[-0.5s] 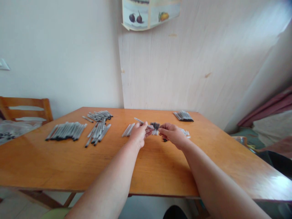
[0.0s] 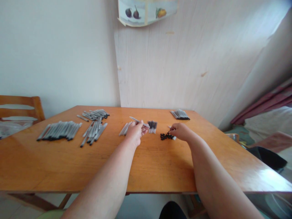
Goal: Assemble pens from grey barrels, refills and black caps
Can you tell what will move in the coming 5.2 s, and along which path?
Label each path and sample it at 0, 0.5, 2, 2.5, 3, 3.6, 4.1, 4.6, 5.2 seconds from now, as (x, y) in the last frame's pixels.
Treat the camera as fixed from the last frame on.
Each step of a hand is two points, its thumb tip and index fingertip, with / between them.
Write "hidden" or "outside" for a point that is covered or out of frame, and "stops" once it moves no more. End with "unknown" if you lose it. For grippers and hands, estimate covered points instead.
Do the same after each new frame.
grey pen barrel: (139, 122) (139, 122) (144, 119) (138, 117) (120, 119) (126, 119) (128, 118) (131, 118) (141, 119)
thin black ink refill: hidden hidden hidden (151, 126) (150, 121) (157, 125) (155, 126) (155, 126) hidden
left hand: (144, 121)/(143, 123) (144, 121)/(143, 123) (147, 120)/(148, 120) (142, 118)/(141, 117) (124, 117)/(124, 118) (129, 117)/(129, 119) (131, 117)/(132, 119) (134, 117)/(134, 120) (146, 122)/(145, 123)
right hand: (171, 133)/(171, 134) (173, 135)/(172, 136) (155, 128)/(157, 131) (156, 130)/(158, 133) (162, 128)/(163, 131) (162, 130)/(163, 132) (157, 131)/(159, 133) (155, 131)/(158, 133) (152, 128)/(153, 132)

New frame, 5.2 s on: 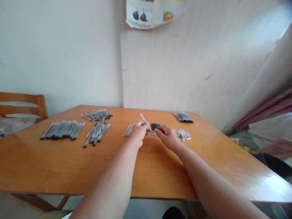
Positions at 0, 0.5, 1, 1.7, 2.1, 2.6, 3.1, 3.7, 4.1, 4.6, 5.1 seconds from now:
grey pen barrel: (145, 120) (143, 120) (130, 119) hidden hidden hidden hidden (126, 131) stops
left hand: (150, 123)/(149, 124) (147, 122)/(146, 122) (130, 123)/(130, 122) (132, 128)/(130, 127) (132, 127)/(131, 127) (129, 125)/(126, 123) (126, 124)/(121, 122) (108, 135)/(106, 129) (106, 138)/(106, 134) (113, 132)/(107, 129) (107, 131)/(104, 130)
right hand: (156, 130)/(157, 134) (158, 131)/(158, 134) (161, 130)/(162, 134) stops

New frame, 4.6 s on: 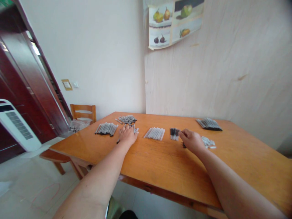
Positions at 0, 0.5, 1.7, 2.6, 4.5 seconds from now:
grey pen barrel: hidden hidden (176, 124) (155, 120) (159, 122)
left hand: (138, 132)/(133, 130) (133, 131)/(131, 131) (173, 126)/(175, 130) (160, 121)/(159, 122) (163, 124)/(162, 125)
right hand: (181, 133)/(183, 139) (181, 133)/(182, 138) (177, 132)/(177, 137) (173, 137)/(175, 141) (207, 138)/(206, 139)

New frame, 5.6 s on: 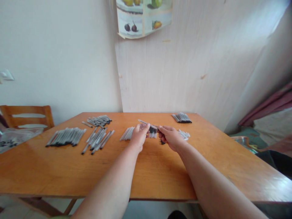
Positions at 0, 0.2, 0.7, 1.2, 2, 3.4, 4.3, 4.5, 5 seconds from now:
grey pen barrel: (148, 124) (145, 125) (144, 124) (144, 124) (143, 125) (142, 127) (140, 127) (142, 127) (138, 126)
right hand: (159, 126)/(159, 133) (158, 127)/(157, 134) (155, 129)/(157, 135) (154, 130)/(155, 134) (155, 130)/(156, 133) (162, 133)/(162, 133) (171, 134)/(172, 136) (161, 131)/(162, 133) (157, 132)/(158, 135)

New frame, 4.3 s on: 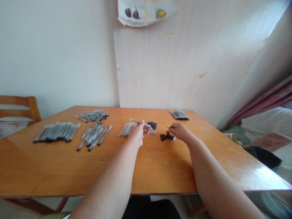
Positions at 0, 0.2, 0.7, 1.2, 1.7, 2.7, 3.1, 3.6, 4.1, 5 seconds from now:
grey pen barrel: (140, 123) (142, 122) (138, 121) (122, 122) (127, 121) (129, 120) (124, 114) (121, 120) (125, 126) (123, 130)
left hand: (144, 121)/(146, 124) (146, 120)/(147, 123) (143, 120)/(144, 122) (126, 117)/(129, 120) (127, 118)/(131, 120) (135, 120)/(133, 121) (128, 117)/(127, 117) (120, 125)/(120, 123) (122, 131)/(122, 130) (105, 127)/(105, 127)
right hand: (170, 131)/(170, 132) (162, 127)/(161, 130) (157, 128)/(158, 131) (165, 125)/(164, 127) (160, 128)/(162, 130) (155, 131)/(158, 132) (158, 127)/(159, 129) stops

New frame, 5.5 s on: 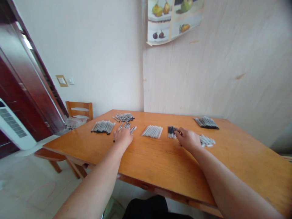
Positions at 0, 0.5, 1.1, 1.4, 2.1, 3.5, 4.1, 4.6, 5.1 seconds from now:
grey pen with black tip: hidden hidden (156, 118) (167, 119) (181, 127) (171, 124) (170, 124) (164, 123) (165, 122)
left hand: (132, 135)/(130, 134) (131, 135)/(131, 134) (159, 123)/(160, 125) (169, 125)/(169, 127) (177, 133)/(178, 135) (170, 127)/(171, 130) (170, 128)/(170, 130) (167, 126)/(167, 127) (169, 125)/(169, 126)
right hand: (177, 132)/(178, 135) (177, 132)/(179, 134) (172, 131)/(172, 137) (177, 126)/(175, 132) (189, 119)/(189, 126) (204, 132)/(203, 132) (200, 136)/(200, 134) (190, 128)/(190, 131) (172, 132)/(171, 138)

